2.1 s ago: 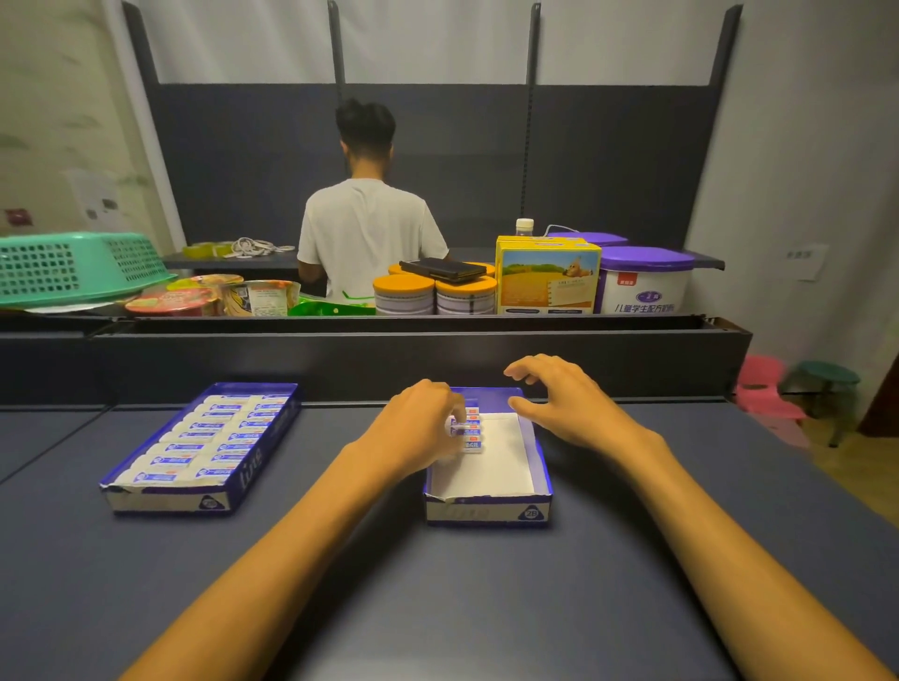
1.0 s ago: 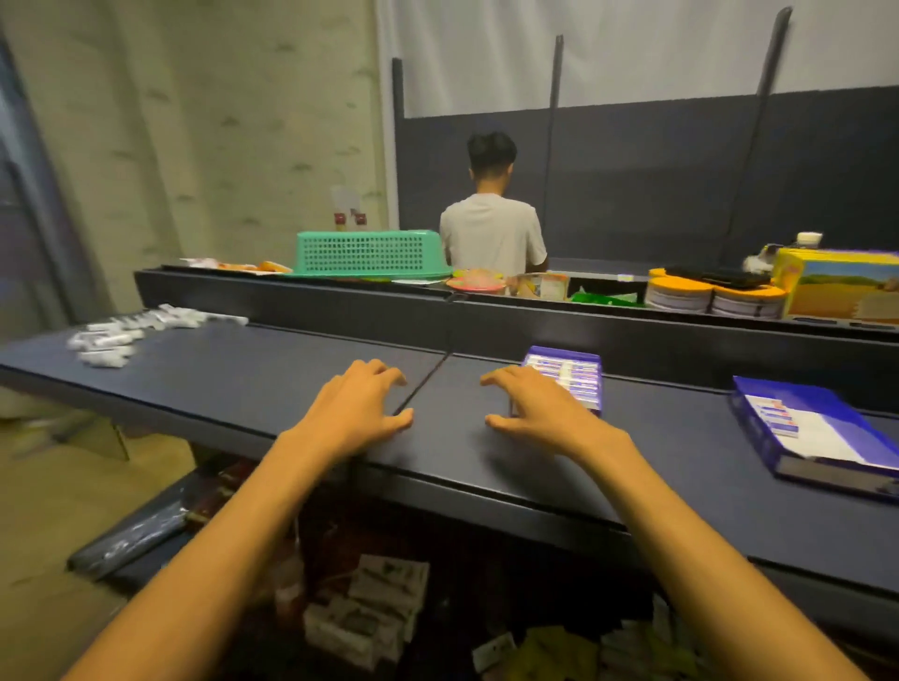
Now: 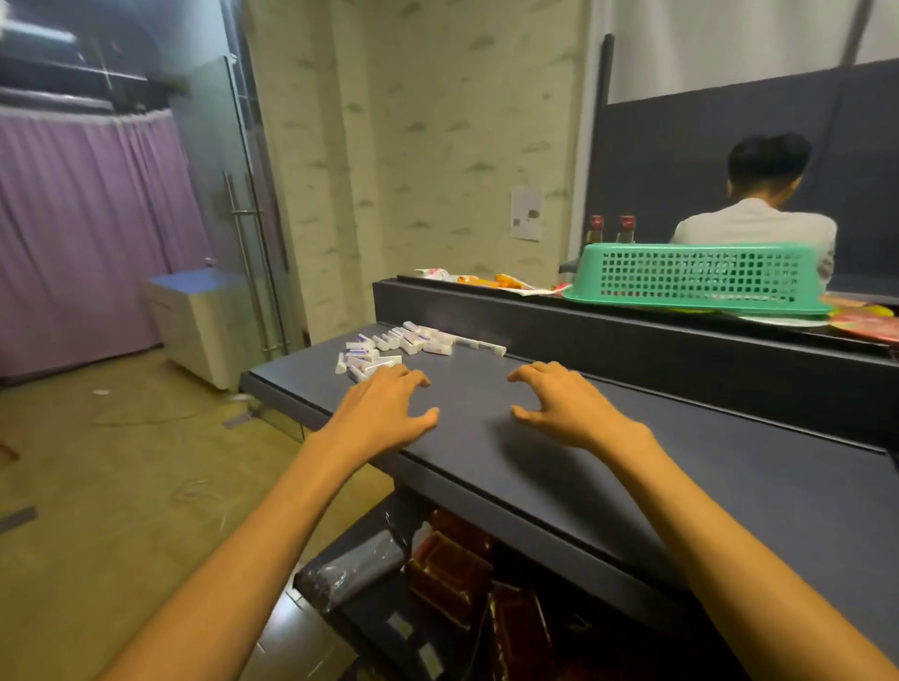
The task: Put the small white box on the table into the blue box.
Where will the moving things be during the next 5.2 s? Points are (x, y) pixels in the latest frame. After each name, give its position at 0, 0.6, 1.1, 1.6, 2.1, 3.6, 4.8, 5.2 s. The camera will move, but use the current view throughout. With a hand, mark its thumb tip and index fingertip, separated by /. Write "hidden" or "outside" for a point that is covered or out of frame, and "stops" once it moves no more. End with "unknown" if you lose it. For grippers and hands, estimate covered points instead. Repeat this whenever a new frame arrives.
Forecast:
small white box with blue label: (437, 348) (437, 348) (441, 348) (443, 334) (434, 330) (430, 338) outside hidden
left hand: (439, 406)/(429, 378) (409, 349)/(414, 331) (438, 347)/(441, 346) (442, 345)/(444, 330) (438, 343)/(439, 327) (424, 344)/(433, 333) outside unknown
right hand: (509, 408)/(506, 372) (465, 359)/(473, 337) (484, 349)/(494, 332) (490, 347)/(499, 329) (487, 354)/(491, 343) (467, 359)/(468, 350) unknown

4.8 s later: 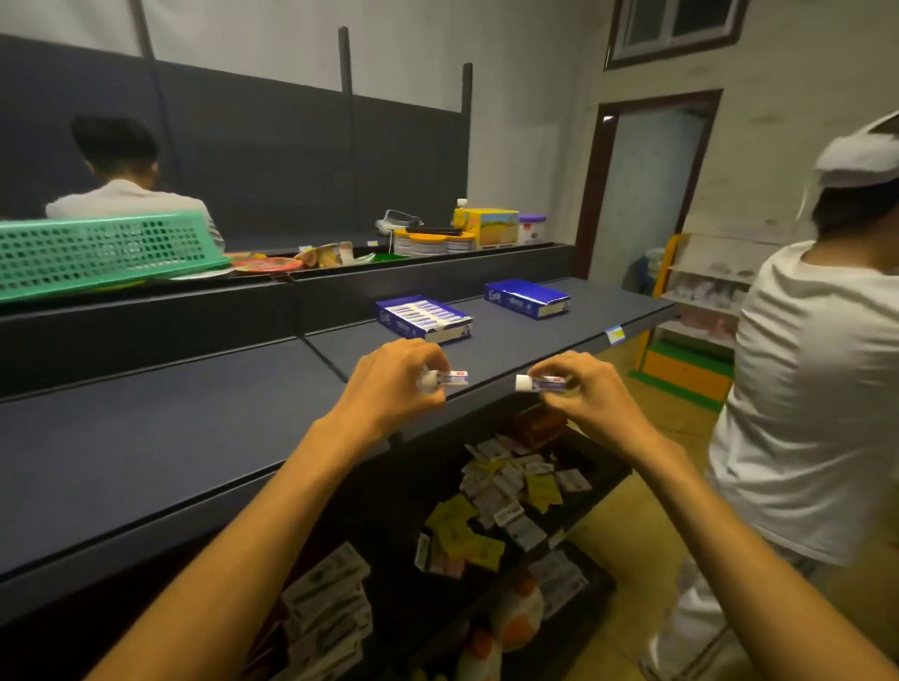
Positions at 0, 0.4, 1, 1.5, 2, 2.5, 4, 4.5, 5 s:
small white box with blue label: (445, 379) (533, 321) (550, 277) (533, 271) (527, 271) (529, 271) (541, 294) (551, 290) (551, 290)
small white box with blue label: (539, 383) (589, 329) (578, 280) (538, 284) (528, 295) (530, 296) stops
left hand: (446, 389)/(447, 371) (525, 336)/(525, 323) (536, 291)/(532, 281) (512, 288)/(508, 280) (506, 288)/(502, 281) (509, 287)/(504, 280) (524, 307)/(515, 299) (518, 283)/(503, 271) (482, 309)/(460, 294)
right hand: (542, 396)/(530, 374) (588, 339)/(579, 325) (574, 290)/(567, 280) (531, 296)/(522, 289) (521, 306)/(510, 299) (520, 303)/(511, 300) (523, 293)/(513, 278) (524, 283)/(513, 266) (501, 300)/(483, 280)

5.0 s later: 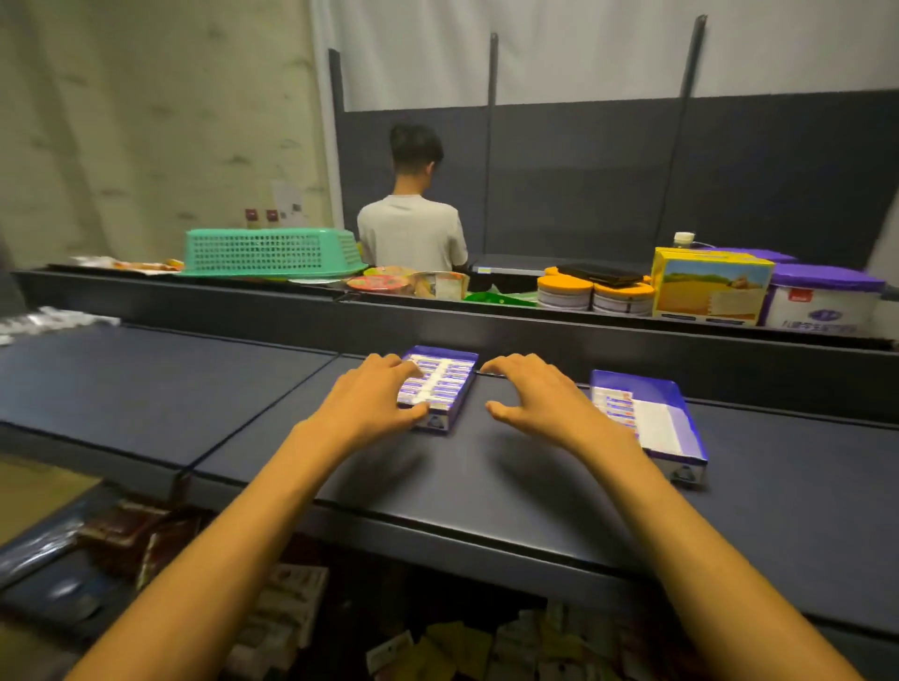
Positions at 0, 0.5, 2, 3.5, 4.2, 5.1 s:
small white box with blue label: hidden hidden hidden outside (5, 303) outside
small white box with blue label: hidden hidden (52, 314) (52, 314) (82, 319) (38, 305)
left hand: (427, 402)/(423, 369) (58, 438)/(70, 401) outside outside (4, 309)/(13, 298) outside/(5, 304)
right hand: (485, 402)/(481, 361) (133, 419)/(140, 380) outside (55, 332)/(69, 318) (94, 322)/(103, 320) (51, 296)/(52, 293)

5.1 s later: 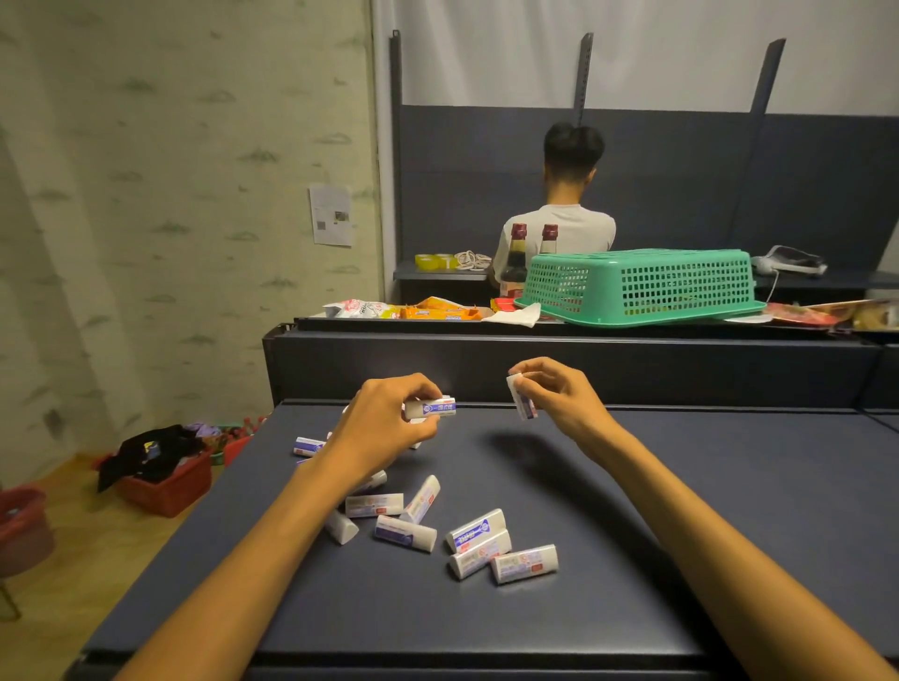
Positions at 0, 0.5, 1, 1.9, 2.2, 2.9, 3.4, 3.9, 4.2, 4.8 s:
small white box with blue label: (431, 407) (430, 409) (432, 407) outside outside outside outside outside outside outside
small white box with blue label: (521, 396) (512, 401) (522, 407) outside outside outside outside outside outside outside
left hand: (434, 421)/(440, 400) (436, 422)/(440, 400) (437, 419)/(438, 399) outside outside outside outside outside outside outside
right hand: (515, 378)/(509, 373) (503, 394)/(502, 383) (516, 425)/(505, 400) outside outside outside outside outside outside outside

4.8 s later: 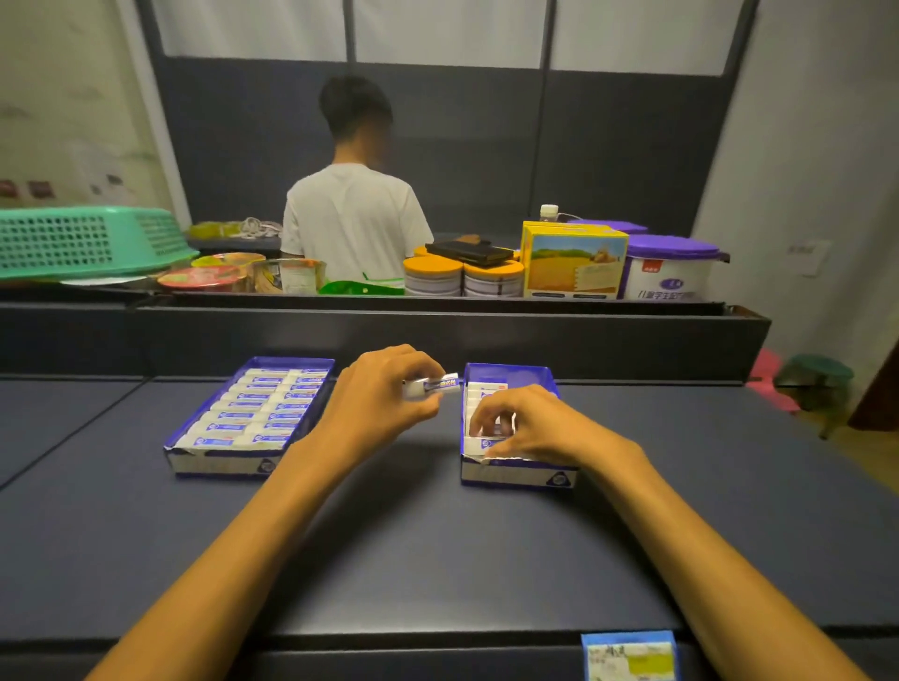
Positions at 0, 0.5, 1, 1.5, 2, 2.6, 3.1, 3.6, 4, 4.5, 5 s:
small white box with blue label: (433, 385) (443, 395) (480, 410) (497, 451) (497, 454) (496, 452) (496, 450) (496, 450) (496, 450) hidden hidden
left hand: (440, 395)/(441, 379) (450, 405)/(449, 385) (487, 421)/(487, 397) (497, 449)/(507, 431) (494, 446)/(498, 435) (494, 445)/(499, 431) (483, 402)/(478, 379) (373, 427)/(359, 377) (113, 497)/(107, 429) outside outside
right hand: (480, 453)/(471, 434) (480, 445)/(470, 434) (523, 406)/(515, 384) (531, 417)/(526, 380) (532, 416)/(525, 383) (530, 419)/(523, 387) (528, 399)/(526, 364) (429, 422)/(423, 373) (205, 472)/(201, 414) outside outside

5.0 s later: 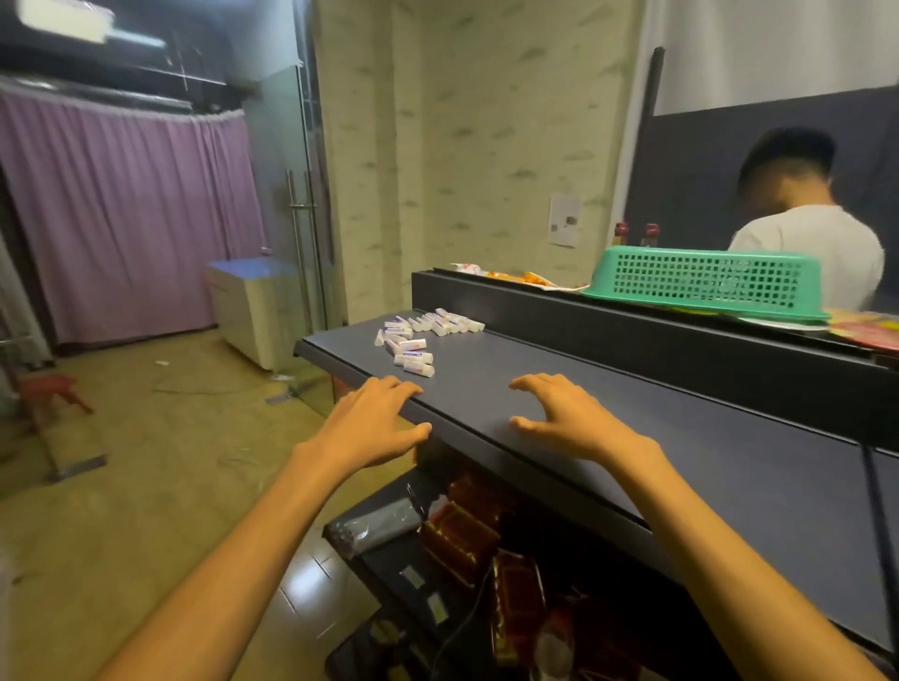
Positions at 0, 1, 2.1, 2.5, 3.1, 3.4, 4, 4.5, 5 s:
small white box with blue label: hidden (404, 339) (420, 315) (406, 311) (409, 309) (414, 313) (421, 310) (419, 306) (414, 310)
small white box with blue label: hidden (415, 356) (415, 356) (415, 356) (415, 355) (424, 346) (456, 328) (453, 321) (450, 321)
left hand: (432, 421)/(425, 382) (381, 334)/(390, 314) (428, 333)/(432, 322) (418, 321)/(425, 314) (418, 311)/(429, 310) (420, 322)/(432, 314) stops
right hand: (509, 418)/(508, 381) (430, 336)/(438, 318) (465, 336)/(476, 319) (444, 340)/(447, 333) (430, 363)/(427, 355) (437, 350)/(439, 348) (469, 320)/(469, 320) (452, 336)/(458, 316) (455, 335)/(452, 318)

